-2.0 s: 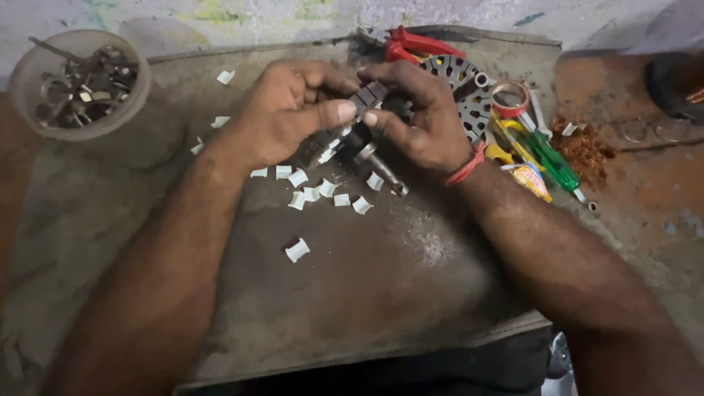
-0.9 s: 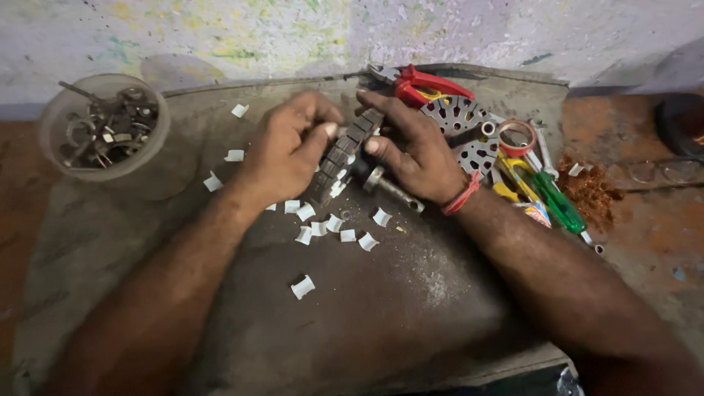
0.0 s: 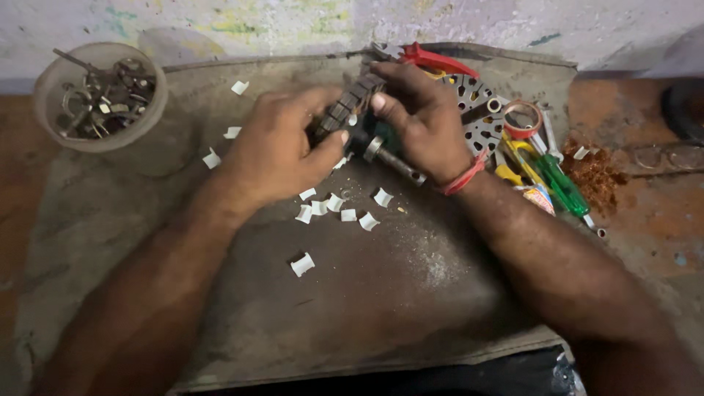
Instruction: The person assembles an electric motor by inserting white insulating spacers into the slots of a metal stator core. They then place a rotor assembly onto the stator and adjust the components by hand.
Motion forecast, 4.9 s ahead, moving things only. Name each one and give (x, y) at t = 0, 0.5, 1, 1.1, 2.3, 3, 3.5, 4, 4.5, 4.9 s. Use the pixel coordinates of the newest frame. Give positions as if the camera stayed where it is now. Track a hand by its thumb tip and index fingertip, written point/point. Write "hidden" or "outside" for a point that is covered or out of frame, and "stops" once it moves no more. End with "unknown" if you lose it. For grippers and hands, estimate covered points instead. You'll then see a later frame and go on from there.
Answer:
slotted metal stator core with shaft: (348, 124) (345, 134) (345, 139) (342, 138) (349, 129) (352, 124) (355, 124) (355, 126) (354, 128) (356, 133)
left hand: (340, 139)/(339, 96) (356, 111)/(354, 108) (335, 89)/(342, 113) (329, 88)/(343, 108) (310, 100)/(312, 85) (347, 94)/(354, 95) (345, 94)/(356, 98) (344, 92)/(359, 89) (343, 109)/(357, 90) (346, 107)/(350, 101)
right hand: (374, 101)/(372, 70) (361, 129)/(356, 78) (366, 122)/(358, 80) (364, 123)/(357, 81) (368, 110)/(364, 76) (371, 117)/(362, 64) (372, 113)/(364, 72) (361, 132)/(359, 71) (363, 148)/(363, 58) (362, 153)/(361, 65)

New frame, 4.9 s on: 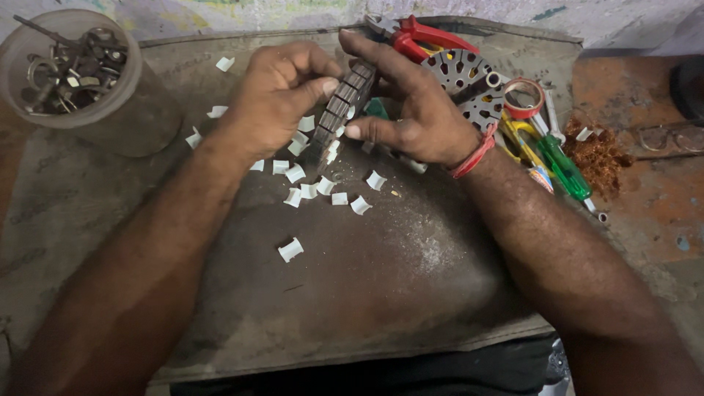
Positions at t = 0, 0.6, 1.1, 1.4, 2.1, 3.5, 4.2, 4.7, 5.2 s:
slotted metal stator core with shaft: (344, 113) (352, 108) (352, 104) (351, 102) (354, 104) (349, 107) (353, 107) (357, 100) (354, 100)
white insulating spacer: hidden hidden hidden hidden hidden (348, 118) (337, 88) hidden hidden
left hand: (334, 86)/(339, 79) (303, 94)/(308, 72) (343, 127)/(350, 79) (344, 124)/(351, 77) (346, 120)/(350, 77) (331, 92)/(337, 80) (328, 80)/(324, 87) (321, 132)/(314, 98) (344, 132)/(329, 104)
right hand: (351, 134)/(349, 38) (358, 128)/(358, 34) (362, 113)/(362, 36) (365, 107)/(364, 38) (362, 103)/(359, 45) (346, 154)/(352, 30) (345, 151)/(354, 27) (352, 144)/(361, 24) (354, 129)/(360, 35)

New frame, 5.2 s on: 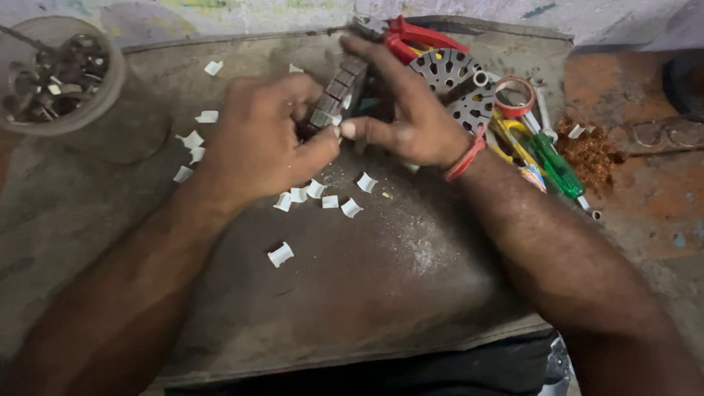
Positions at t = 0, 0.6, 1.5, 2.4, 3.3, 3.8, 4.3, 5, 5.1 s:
left hand: (334, 135)/(318, 107) (342, 136)/(348, 86) (339, 142)/(347, 93) (322, 86)/(321, 93) (333, 139)/(331, 94) (344, 130)/(342, 74) stops
right hand: (344, 132)/(348, 38) (356, 106)/(350, 42) (355, 100)/(350, 53) (352, 96)/(348, 38) (357, 95)/(359, 41) (359, 102)/(363, 49) (361, 99)/(360, 48) (358, 101)/(366, 49) (360, 102)/(366, 47)

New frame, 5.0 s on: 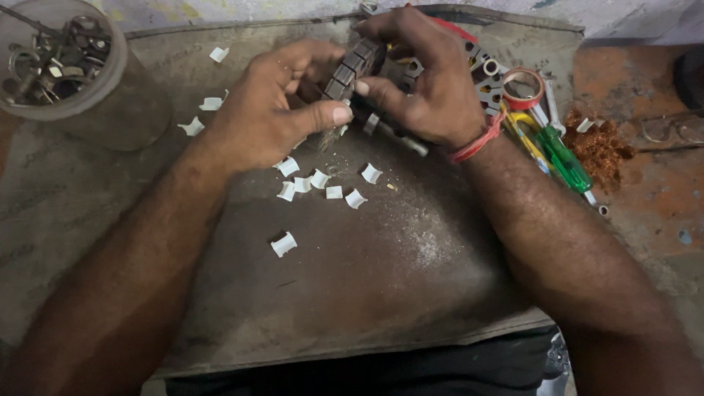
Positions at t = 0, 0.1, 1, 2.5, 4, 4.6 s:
left hand: (346, 114)/(349, 59) (345, 114)/(348, 55) (328, 76)/(330, 75) (345, 123)/(349, 53) (333, 71)/(339, 70) (335, 74)/(341, 66)
right hand: (363, 88)/(372, 33) (364, 89)/(372, 31) (346, 131)/(360, 19) (361, 95)/(363, 25) (366, 89)/(361, 30) (362, 92)/(374, 34)

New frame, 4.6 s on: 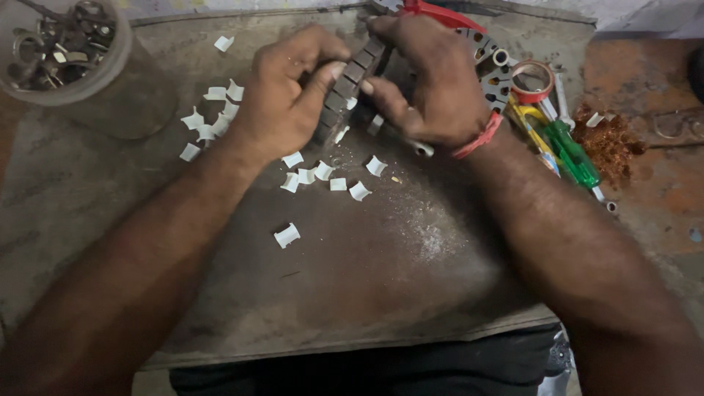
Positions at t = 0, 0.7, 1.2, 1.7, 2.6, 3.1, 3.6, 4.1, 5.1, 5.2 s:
slotted metal stator core with shaft: (354, 90) (366, 87) (376, 86) (366, 76) (366, 73) (363, 77) (359, 80) (360, 77) (351, 89) (352, 88)
left hand: (339, 66)/(346, 58) (293, 114)/(291, 86) (370, 132)/(361, 66) (363, 113)/(359, 49) (358, 102)/(355, 44) (363, 102)/(359, 51) (330, 72)/(346, 53) (305, 42)/(309, 43) (355, 68)/(324, 70) (364, 70)/(334, 67)
right hand: (367, 84)/(379, 25) (384, 98)/(387, 12) (378, 107)/(385, 3) (376, 91)/(379, 8) (368, 75)/(373, 8) (373, 75)/(376, 13) (371, 77)/(375, 11) (370, 75)/(369, 2) (363, 70)/(362, 18) (366, 59)/(362, 23)

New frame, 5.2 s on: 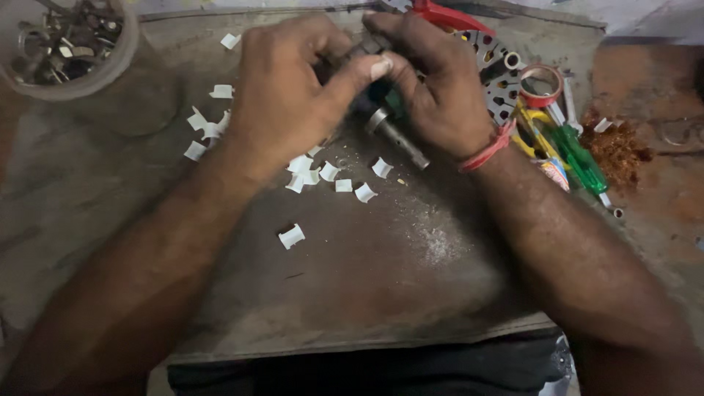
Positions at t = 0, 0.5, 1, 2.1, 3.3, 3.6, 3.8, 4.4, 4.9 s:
white insulating spacer: hidden hidden hidden hidden (347, 62) (310, 94) hidden hidden hidden
left hand: (377, 70)/(345, 66) (350, 105)/(337, 70) (361, 113)/(365, 43) (363, 118)/(370, 43) (338, 57)/(338, 60) (291, 100)/(289, 88) (345, 78)/(348, 49) (355, 95)/(366, 65) (355, 93)/(366, 64)
right hand: (378, 59)/(375, 22) (395, 51)/(392, 15) (383, 81)/(383, 25) (392, 74)/(389, 24) (384, 77)/(379, 26) (390, 68)/(387, 21) (390, 69)/(390, 16) (377, 91)/(383, 20) (381, 90)/(381, 23)

